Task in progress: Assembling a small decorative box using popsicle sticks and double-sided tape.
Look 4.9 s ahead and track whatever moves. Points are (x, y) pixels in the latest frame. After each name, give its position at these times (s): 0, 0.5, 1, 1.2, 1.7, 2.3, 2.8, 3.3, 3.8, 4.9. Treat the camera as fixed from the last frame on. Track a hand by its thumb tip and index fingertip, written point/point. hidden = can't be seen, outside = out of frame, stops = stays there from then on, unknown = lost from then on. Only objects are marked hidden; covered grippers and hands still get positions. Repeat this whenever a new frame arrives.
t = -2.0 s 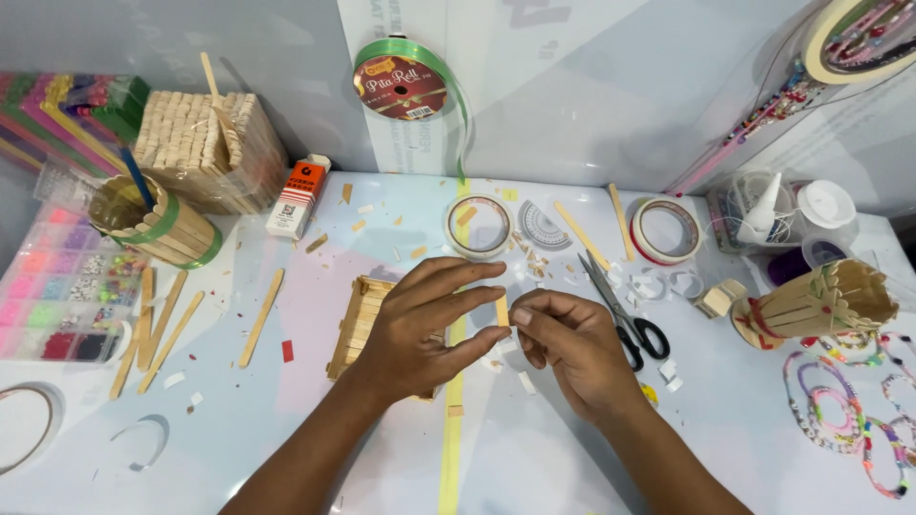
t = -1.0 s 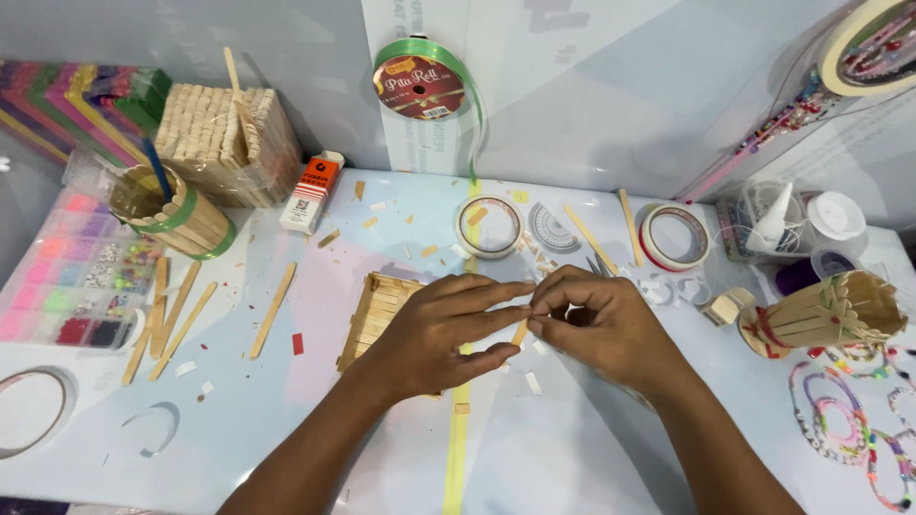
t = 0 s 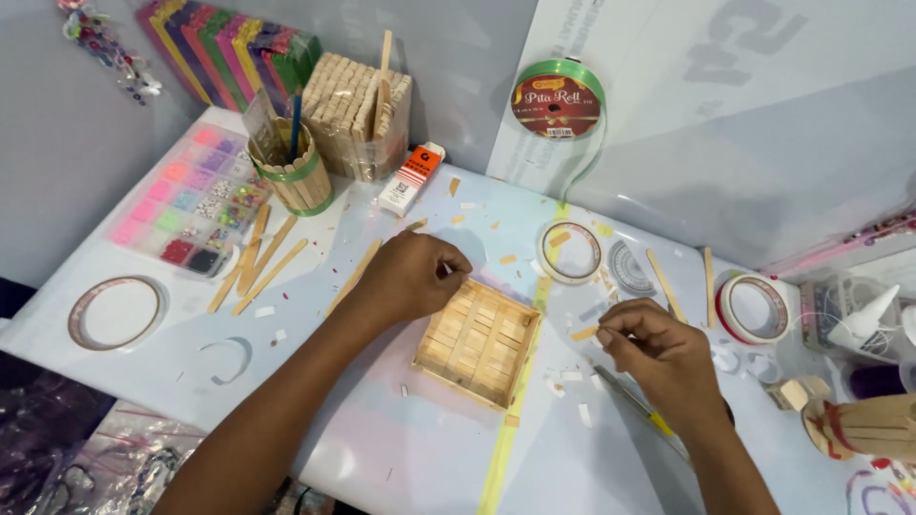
small square popsicle-stick box: (478, 342) (518, 307) (525, 309) (524, 320) (524, 362) (530, 352) stops
short cut piece of popsicle stick: (587, 333) (611, 339) (608, 339) (603, 336) (511, 301) (503, 295) (502, 299) stops
left hand: (459, 272)/(468, 281) (484, 252)/(495, 254) (491, 256)/(498, 261) (493, 262)/(500, 268) (498, 296)/(498, 290) stops
right hand: (601, 338)/(603, 344) (628, 348)/(631, 342) (625, 349)/(630, 345) (622, 346)/(626, 344) (526, 309)/(529, 304) (516, 299)/(513, 297) stops

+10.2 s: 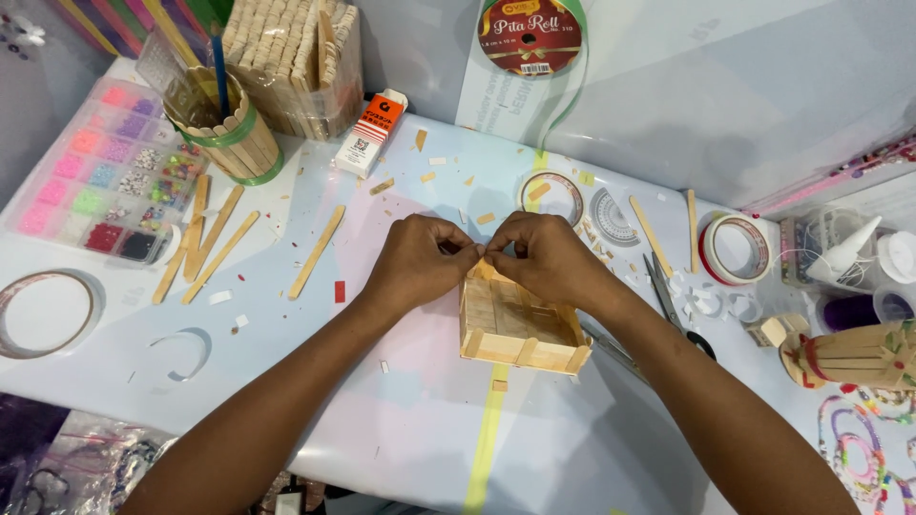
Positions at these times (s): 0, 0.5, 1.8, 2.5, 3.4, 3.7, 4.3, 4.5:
wooden popsicle stick: (220, 257) (220, 257) (220, 257) (220, 257) (220, 257) (232, 251) (258, 237) (305, 229)
left hand: (473, 248)/(474, 250) (474, 250)/(476, 253) (480, 258)/(474, 260) (482, 269)/(484, 246) (390, 205)/(387, 205) (228, 226)/(237, 219) (251, 248)/(251, 247) (290, 238)/(301, 224)
right hand: (494, 258)/(490, 257) (495, 265)/(492, 259) (495, 265)/(501, 230) (656, 236)/(663, 235) (666, 250)/(665, 240) (681, 263)/(684, 247) (673, 262)/(676, 252) (655, 259)/(656, 249)

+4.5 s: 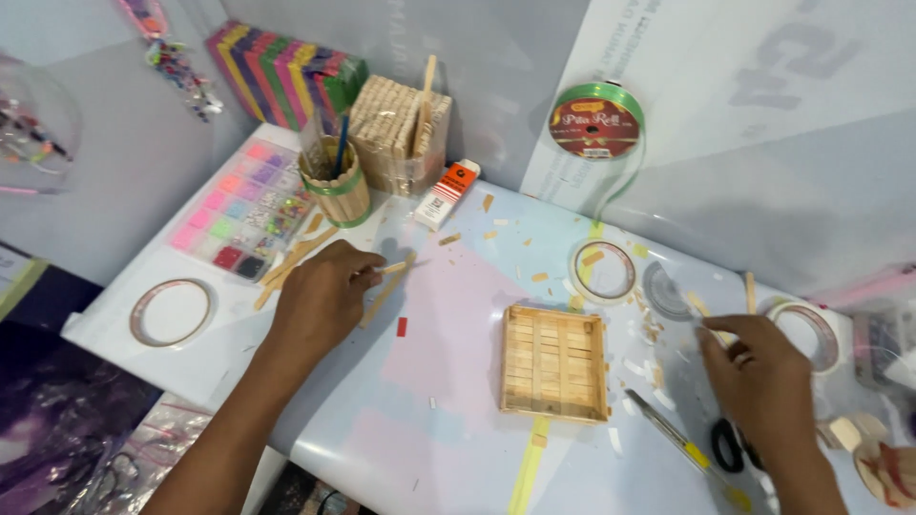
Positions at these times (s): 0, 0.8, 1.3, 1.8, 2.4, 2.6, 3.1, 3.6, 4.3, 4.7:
wooden popsicle stick: (384, 269) (567, 398) (573, 356) (566, 347) (556, 344) (551, 325) (549, 300) (545, 302) (535, 303) (536, 300)
wooden popsicle stick: (707, 315) (718, 330) stops
left hand: (371, 275)/(381, 265) (515, 372)/(533, 382) (518, 318)/(525, 297) (508, 314)/(510, 313) (510, 320)/(521, 314) stops
right hand: (705, 335)/(707, 326) (610, 421)/(603, 424) (591, 406)/(589, 414) (589, 386)/(588, 404) (582, 366)/(584, 368) (579, 336)/(579, 339) (552, 307)/(544, 297) (547, 315)/(534, 305) (539, 312)/(532, 306) (538, 311)/(533, 309)

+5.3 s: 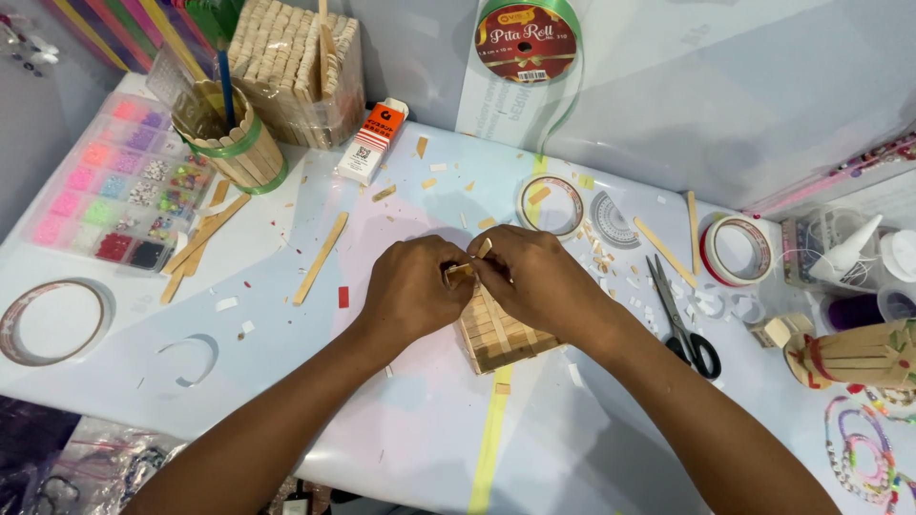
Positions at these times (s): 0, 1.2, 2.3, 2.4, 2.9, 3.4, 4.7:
small square popsicle-stick box: (504, 313) (502, 311) (498, 312) (499, 312) (498, 312) (501, 270) (523, 276)
wooden popsicle stick: (481, 252) (477, 250) (478, 248) (478, 248) (481, 248) hidden (524, 261)
left hand: (463, 279)/(465, 264) (460, 280)/(460, 269) (459, 278)/(459, 267) (459, 280)/(460, 268) (443, 265)/(456, 256) (447, 272)/(470, 263) (457, 277)/(462, 266)
right hand: (485, 265)/(477, 261) (488, 250)/(488, 247) (481, 249)/(490, 261) (481, 249)/(490, 261) (482, 249)/(492, 266) (488, 259)/(501, 276) (534, 257)/(536, 261)

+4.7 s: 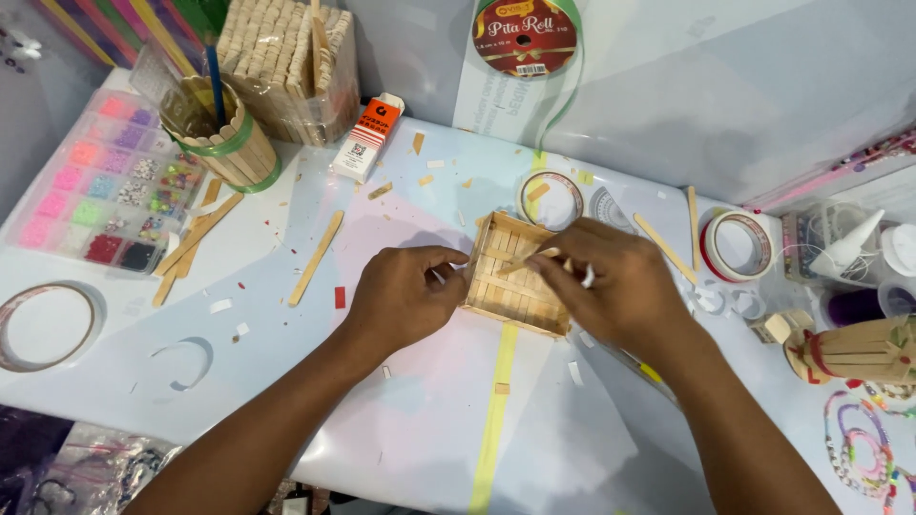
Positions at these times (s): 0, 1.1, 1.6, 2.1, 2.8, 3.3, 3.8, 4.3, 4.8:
small square popsicle-stick box: (524, 275) (543, 268) (567, 271) (554, 275) (551, 278) (554, 277) (565, 270) (562, 271) (576, 262)
wooden popsicle stick: (527, 262) (633, 271) (653, 286) (678, 305) stops
left hand: (457, 276)/(461, 265) (471, 271)/(458, 292) (498, 270)/(480, 284) (487, 267)/(470, 280) (483, 270)/(466, 278) (484, 271)/(473, 279) (490, 264)/(489, 258) (488, 268)/(483, 261) (507, 252)/(499, 214)
right hand: (536, 256)/(538, 260) (614, 304)/(614, 276) (579, 331)/(580, 286) (566, 341)/(571, 305) (563, 346)/(568, 317) (565, 344)/(574, 320) (573, 334)/(577, 313) (568, 337)/(570, 317) (591, 321)/(574, 310)

